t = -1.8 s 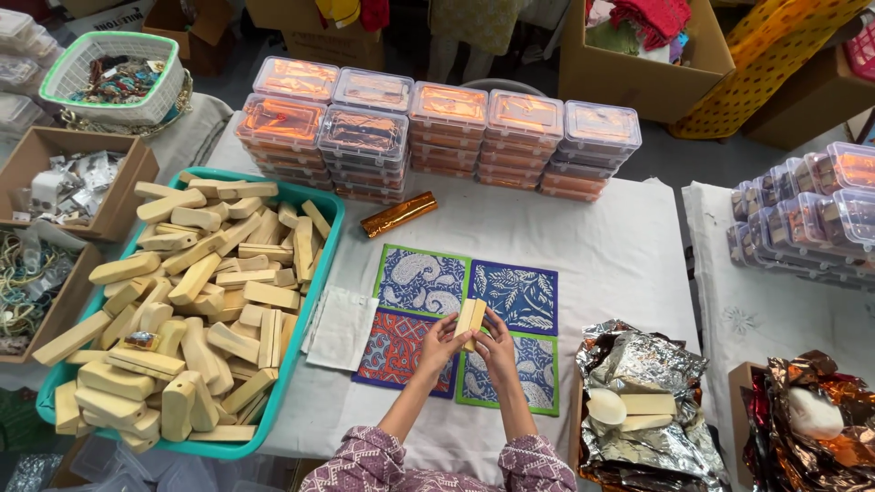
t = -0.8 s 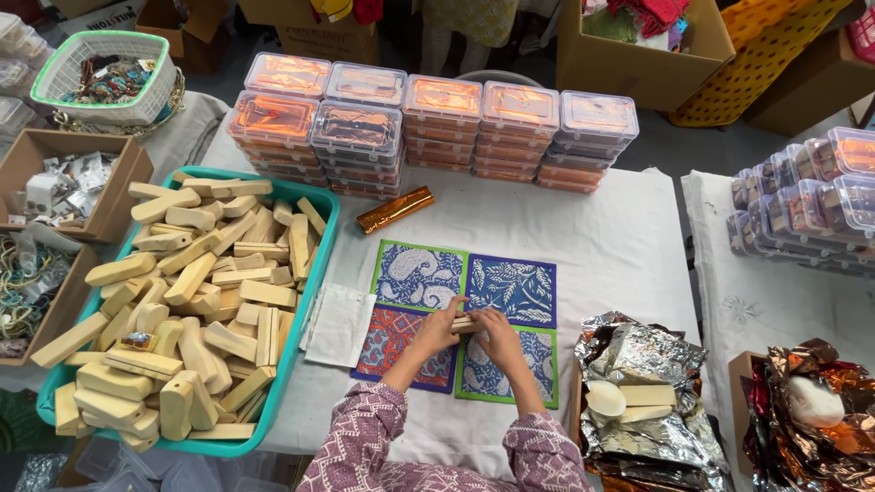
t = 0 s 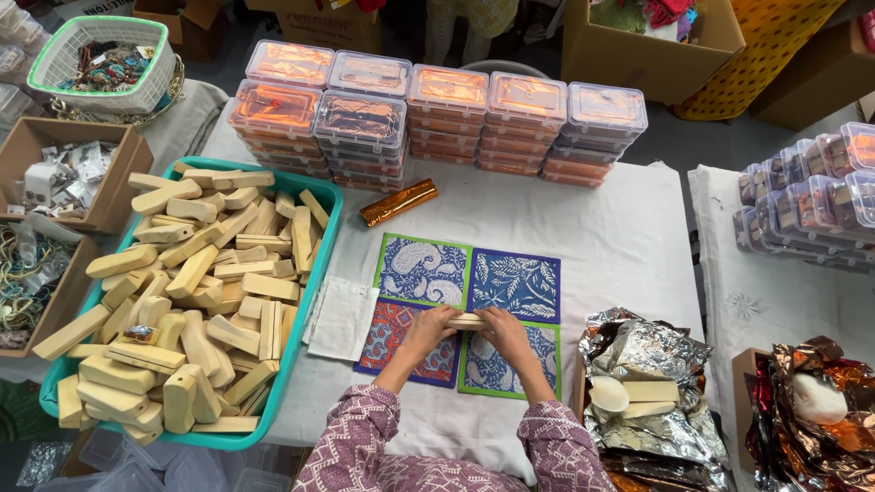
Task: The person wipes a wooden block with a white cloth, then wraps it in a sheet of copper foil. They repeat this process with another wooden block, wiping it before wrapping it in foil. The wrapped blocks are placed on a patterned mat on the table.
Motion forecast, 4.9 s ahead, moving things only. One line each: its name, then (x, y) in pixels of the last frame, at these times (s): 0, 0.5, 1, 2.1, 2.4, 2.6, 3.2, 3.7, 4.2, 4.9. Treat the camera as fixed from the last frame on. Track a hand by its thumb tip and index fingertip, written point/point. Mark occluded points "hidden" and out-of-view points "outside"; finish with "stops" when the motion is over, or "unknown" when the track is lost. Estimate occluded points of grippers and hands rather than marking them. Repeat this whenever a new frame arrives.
left hand: (455, 330)/(461, 310) (453, 330)/(460, 311) (456, 332)/(457, 306) (489, 365)/(482, 342) (490, 369)/(483, 349) (487, 366)/(481, 348) (601, 354)/(608, 342) (616, 423)/(621, 389) (574, 346)/(559, 319) (613, 379)/(627, 368)
right hand: (481, 334)/(474, 310) (482, 335)/(476, 310) (482, 335)/(477, 309) (653, 350)/(663, 347) (615, 328)/(628, 340) (636, 341)/(651, 342) (648, 378)/(651, 364) (674, 375)/(671, 362) (700, 365)/(717, 353) (648, 353)/(647, 339)

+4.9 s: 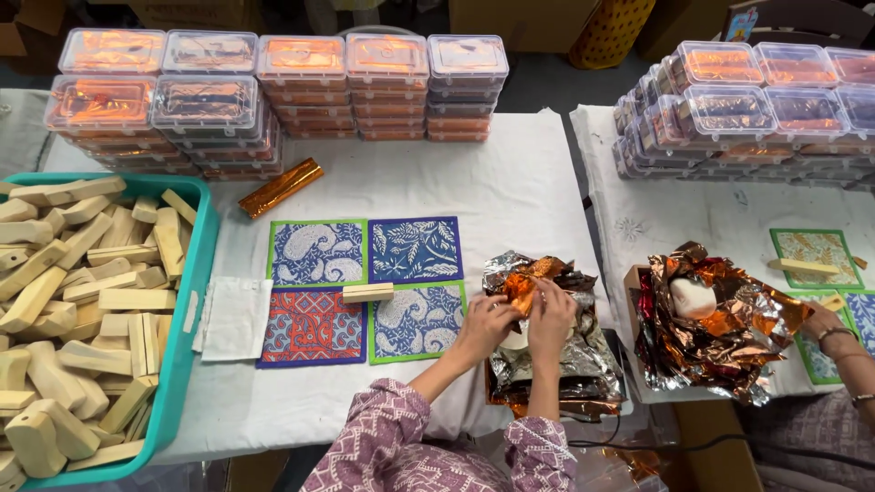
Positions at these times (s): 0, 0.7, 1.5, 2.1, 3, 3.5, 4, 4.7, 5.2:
copper and silver foil sheet: hidden hidden hidden hidden (530, 280) (475, 265) (401, 281) (395, 255) (349, 247)
left hand: (509, 324)/(518, 311) (512, 284)/(505, 274) (527, 296)/(518, 296) (521, 287)/(517, 292) (533, 280)/(525, 284) (424, 225)/(429, 231) (327, 248)/(346, 247) (397, 286)/(326, 256) (311, 284)/(275, 272)
right hand: (535, 293)/(534, 280) (529, 307)/(542, 288) (535, 297)/(572, 278) (532, 303)/(553, 280) (542, 306)/(546, 296) (536, 298)/(538, 289) (436, 287)/(451, 254) (397, 283)/(400, 270) (374, 279)/(383, 250)

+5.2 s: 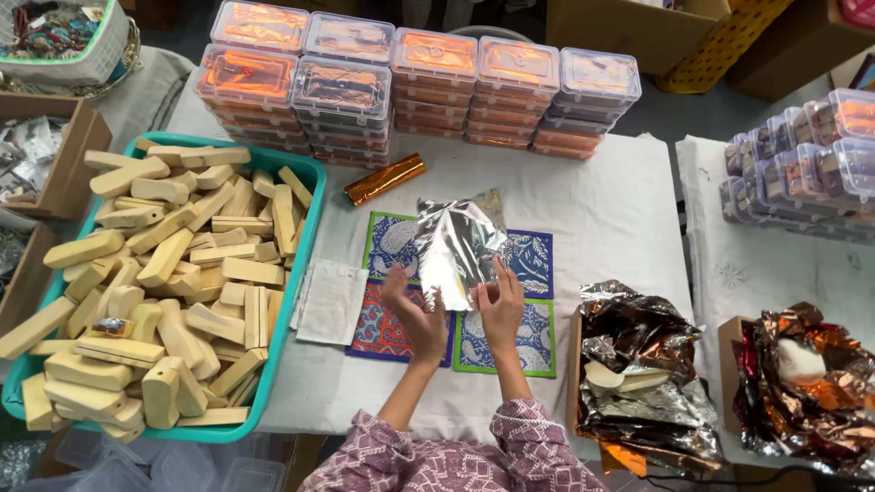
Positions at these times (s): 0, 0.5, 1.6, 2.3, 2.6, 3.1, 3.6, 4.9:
copper and silver foil sheet: (458, 249) (460, 247) (461, 263) (455, 270) (455, 270) (455, 270) (455, 270) (460, 261)
left hand: (436, 284)/(402, 268) (447, 287)/(449, 277) (473, 337)/(466, 311) (449, 325)/(454, 301) (448, 324)/(451, 299) (448, 321)/(448, 294) (453, 339)/(449, 330) (449, 299)/(449, 291)
right hand: (482, 285)/(498, 258) (507, 269)/(524, 249) (476, 305)/(482, 280) (466, 321)/(464, 300) (468, 326)/(467, 296) (465, 322)/(467, 295) (467, 321)/(468, 292) (468, 302)/(466, 287)

